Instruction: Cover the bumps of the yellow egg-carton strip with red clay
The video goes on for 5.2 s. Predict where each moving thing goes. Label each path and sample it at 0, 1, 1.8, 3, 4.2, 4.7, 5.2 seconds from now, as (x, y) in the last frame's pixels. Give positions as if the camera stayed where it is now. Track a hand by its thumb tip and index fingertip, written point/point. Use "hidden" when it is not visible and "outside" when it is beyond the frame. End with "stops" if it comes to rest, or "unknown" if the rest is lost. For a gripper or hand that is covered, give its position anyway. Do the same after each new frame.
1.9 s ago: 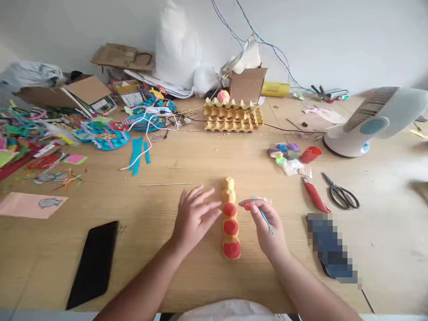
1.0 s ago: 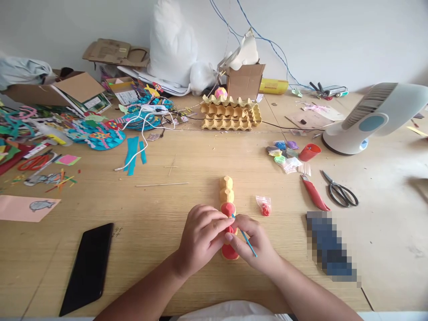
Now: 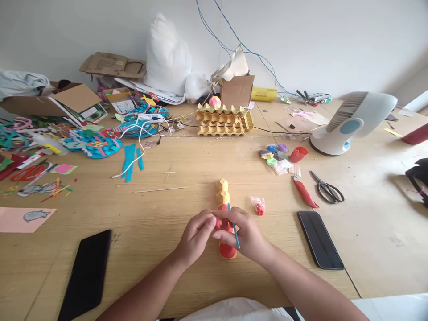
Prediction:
yellow egg-carton strip with red bumps: (225, 221) (225, 221) (225, 221) (225, 221) (226, 214) (231, 228) (227, 229)
thin blue sculpting tool: (235, 228) (243, 201) (240, 199) (238, 198) (241, 195) (250, 204) (246, 208)
small piece of red clay: (218, 223) (227, 197) (224, 196) (223, 196) (225, 194) (230, 201) (228, 206)
left hand: (214, 216)/(217, 229) (226, 198)/(231, 197) (220, 196)/(222, 194) (220, 197)/(221, 191) (223, 195)/(225, 186) (225, 199)/(221, 192) (226, 201)/(227, 205)
right hand: (211, 237)/(210, 217) (228, 193)/(229, 209) (226, 197)/(227, 200) (224, 195)/(223, 193) (227, 192)/(239, 197) (235, 195)/(245, 205) (232, 201)/(241, 209)

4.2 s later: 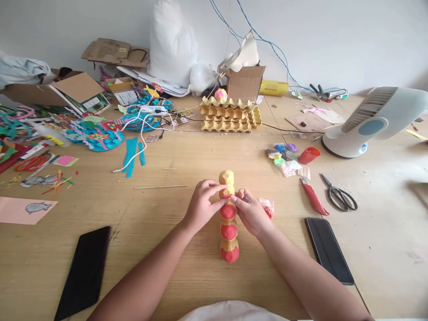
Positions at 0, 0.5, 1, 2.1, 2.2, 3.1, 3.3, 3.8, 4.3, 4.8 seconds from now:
yellow egg-carton strip with red bumps: (228, 218) (234, 235) (229, 236) (230, 245) (231, 245) (232, 246) (232, 247) (230, 244) stops
thin blue sculpting tool: (245, 198) (255, 210) (251, 213) (254, 217) (254, 217) (253, 216) (251, 215) (252, 220) (250, 219) (248, 216)
small piece of red clay: (228, 196) (233, 205) (231, 210) (230, 213) (230, 212) (230, 210) (230, 212) (230, 219) stops
left hand: (226, 196)/(229, 187) (228, 203)/(224, 193) (229, 204)/(230, 208) (226, 206)/(232, 212) (227, 207)/(231, 212) (226, 207)/(231, 210) (226, 208)/(231, 211) (231, 216)/(231, 217) (230, 212)/(228, 218) (222, 203)/(229, 212)
right hand: (231, 195)/(243, 199) (239, 200)/(249, 209) (236, 206)/(245, 213) (237, 207)/(247, 215) (238, 207)/(247, 215) (237, 208)/(246, 214) (236, 212)/(246, 214) (228, 219)/(247, 218) (227, 216)/(247, 221) (233, 216)/(244, 216)

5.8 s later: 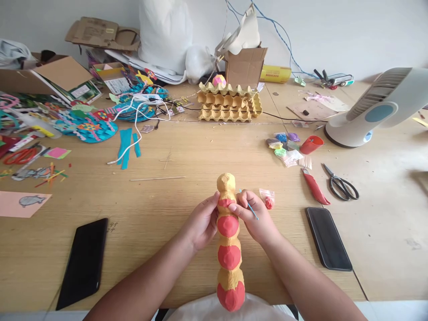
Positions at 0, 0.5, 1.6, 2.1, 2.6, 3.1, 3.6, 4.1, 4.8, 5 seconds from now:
left hand: (220, 190)/(229, 200) (221, 191)/(230, 201) (227, 201)/(221, 206) (219, 194)/(227, 202) (221, 194)/(232, 199) (220, 196)/(231, 199) (222, 192)/(232, 198) stops
right hand: (226, 205)/(246, 208) (225, 207)/(245, 208) (232, 205)/(247, 208) (232, 207)/(247, 210) (234, 202)/(248, 207) (234, 202)/(248, 207) (236, 198)/(247, 206) (236, 200)/(247, 206) (227, 206)/(248, 206) (228, 209)/(249, 205)

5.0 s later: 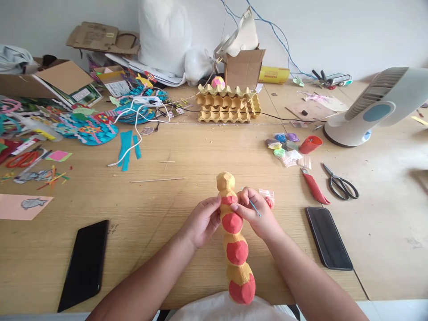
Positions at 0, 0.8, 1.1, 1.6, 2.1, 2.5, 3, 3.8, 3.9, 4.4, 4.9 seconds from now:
yellow egg-carton strip with red bumps: (234, 236) (230, 240) (231, 241) (232, 241) (234, 241) (229, 238) (229, 236) (229, 238) (230, 239) (228, 237) (226, 239)
left hand: (224, 195)/(231, 200) (222, 193)/(231, 200) (222, 193)/(232, 201) (222, 194)/(231, 200) (223, 196)/(232, 202) (220, 191)/(233, 197) (224, 199)/(227, 203) (226, 202)/(220, 210) (226, 203)/(221, 210) (222, 197)/(226, 201) (219, 194)/(227, 201)
right hand: (228, 209)/(249, 205) (231, 205)/(251, 207) (233, 203)/(251, 208) (232, 203)/(250, 207) (228, 209)/(250, 207) (236, 200)/(249, 206) (236, 200)/(248, 205) (235, 201)/(248, 207) stops

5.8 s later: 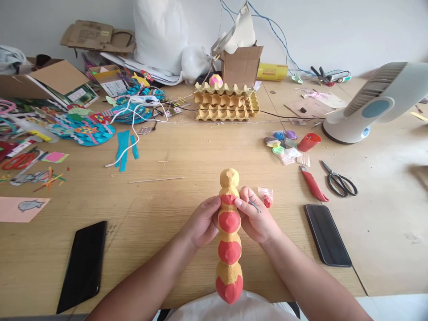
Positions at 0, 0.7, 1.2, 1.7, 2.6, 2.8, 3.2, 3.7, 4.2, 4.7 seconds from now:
thin blue sculpting tool: (253, 204) (249, 193) (254, 199) (255, 201) (259, 204) (257, 202) (255, 203) (252, 206) stops
left hand: (222, 195)/(231, 200) (220, 192)/(228, 198) (222, 195)/(225, 202) (225, 200)/(227, 208) (222, 197)/(228, 206) (222, 198)/(229, 205) (220, 196)/(226, 204) (219, 196)/(229, 200) stops
right hand: (234, 198)/(248, 204) (246, 185)/(245, 199) (233, 201)/(236, 188) (236, 200)/(239, 198) (244, 201)/(241, 202) (242, 199)/(242, 199) (238, 201)/(243, 207) (235, 202)/(239, 206) stops

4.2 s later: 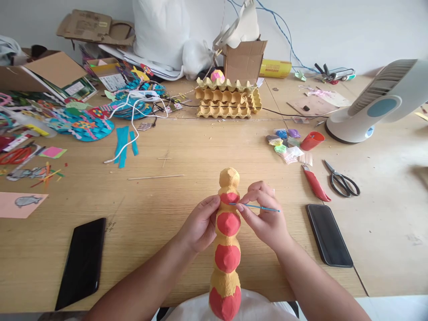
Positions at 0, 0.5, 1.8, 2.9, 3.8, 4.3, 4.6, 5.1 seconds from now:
thin blue sculpting tool: (255, 207) (253, 208) (255, 208) (255, 212) (259, 195) (258, 201) (253, 203) (254, 201)
small piece of red clay: (229, 198) (229, 199) (229, 201) (231, 201) (230, 202) (226, 204) (228, 205) (230, 209)
right hand: (237, 202)/(240, 207) (236, 203)/(239, 208) (238, 205)/(243, 211) (236, 208)/(242, 215) (251, 189)/(253, 198) (244, 200)/(246, 205) (240, 203)/(243, 207) (239, 201)/(246, 205)

